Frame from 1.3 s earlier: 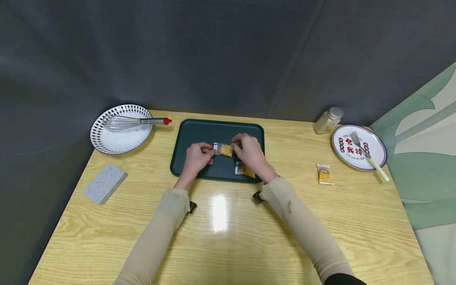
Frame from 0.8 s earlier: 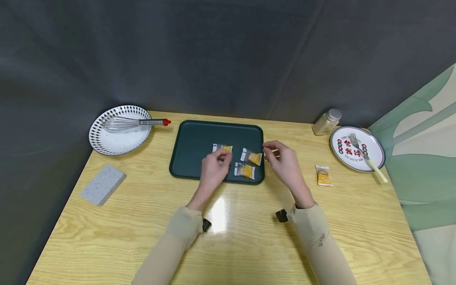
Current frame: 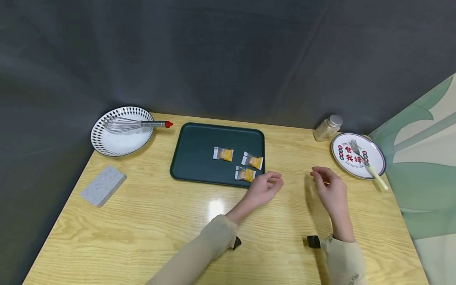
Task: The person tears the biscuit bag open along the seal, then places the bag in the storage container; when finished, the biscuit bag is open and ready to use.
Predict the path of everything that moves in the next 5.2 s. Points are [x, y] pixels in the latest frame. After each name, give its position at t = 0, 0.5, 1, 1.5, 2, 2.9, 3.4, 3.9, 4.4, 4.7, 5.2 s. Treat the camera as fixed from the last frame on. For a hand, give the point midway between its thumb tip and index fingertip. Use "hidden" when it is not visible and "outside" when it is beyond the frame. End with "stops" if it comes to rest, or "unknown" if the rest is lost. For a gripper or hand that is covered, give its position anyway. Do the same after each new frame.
small yellow and clear biscuit packet: [324, 181] [324, 181] [323, 181] [318, 180] [307, 180] [268, 181] [261, 187] [259, 186] [259, 189] [260, 191] [254, 185]
left hand: [287, 179] [307, 182] [323, 180] [324, 182] [309, 180] [269, 168] [268, 174] [267, 173] [267, 177] [266, 178] [264, 172]
right hand: [318, 170] [341, 179] [341, 179] [331, 177] [322, 176] [279, 181] [272, 178] [271, 175] [268, 178] [267, 179] [264, 175]

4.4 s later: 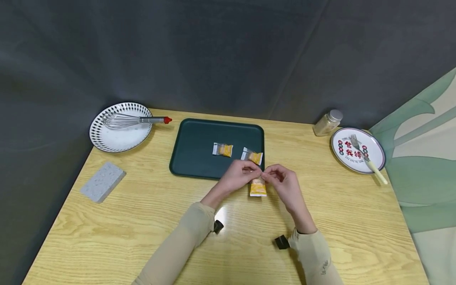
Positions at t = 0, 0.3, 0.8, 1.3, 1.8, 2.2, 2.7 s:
small yellow and clear biscuit packet: [259, 185] [259, 186] [253, 181] [250, 171] [246, 172] [235, 167] [223, 168]
left hand: [267, 173] [265, 174] [263, 168] [255, 161] [249, 158] [233, 160] [220, 165]
right hand: [268, 174] [266, 174] [263, 171] [259, 177] [263, 164] [252, 167] [237, 165]

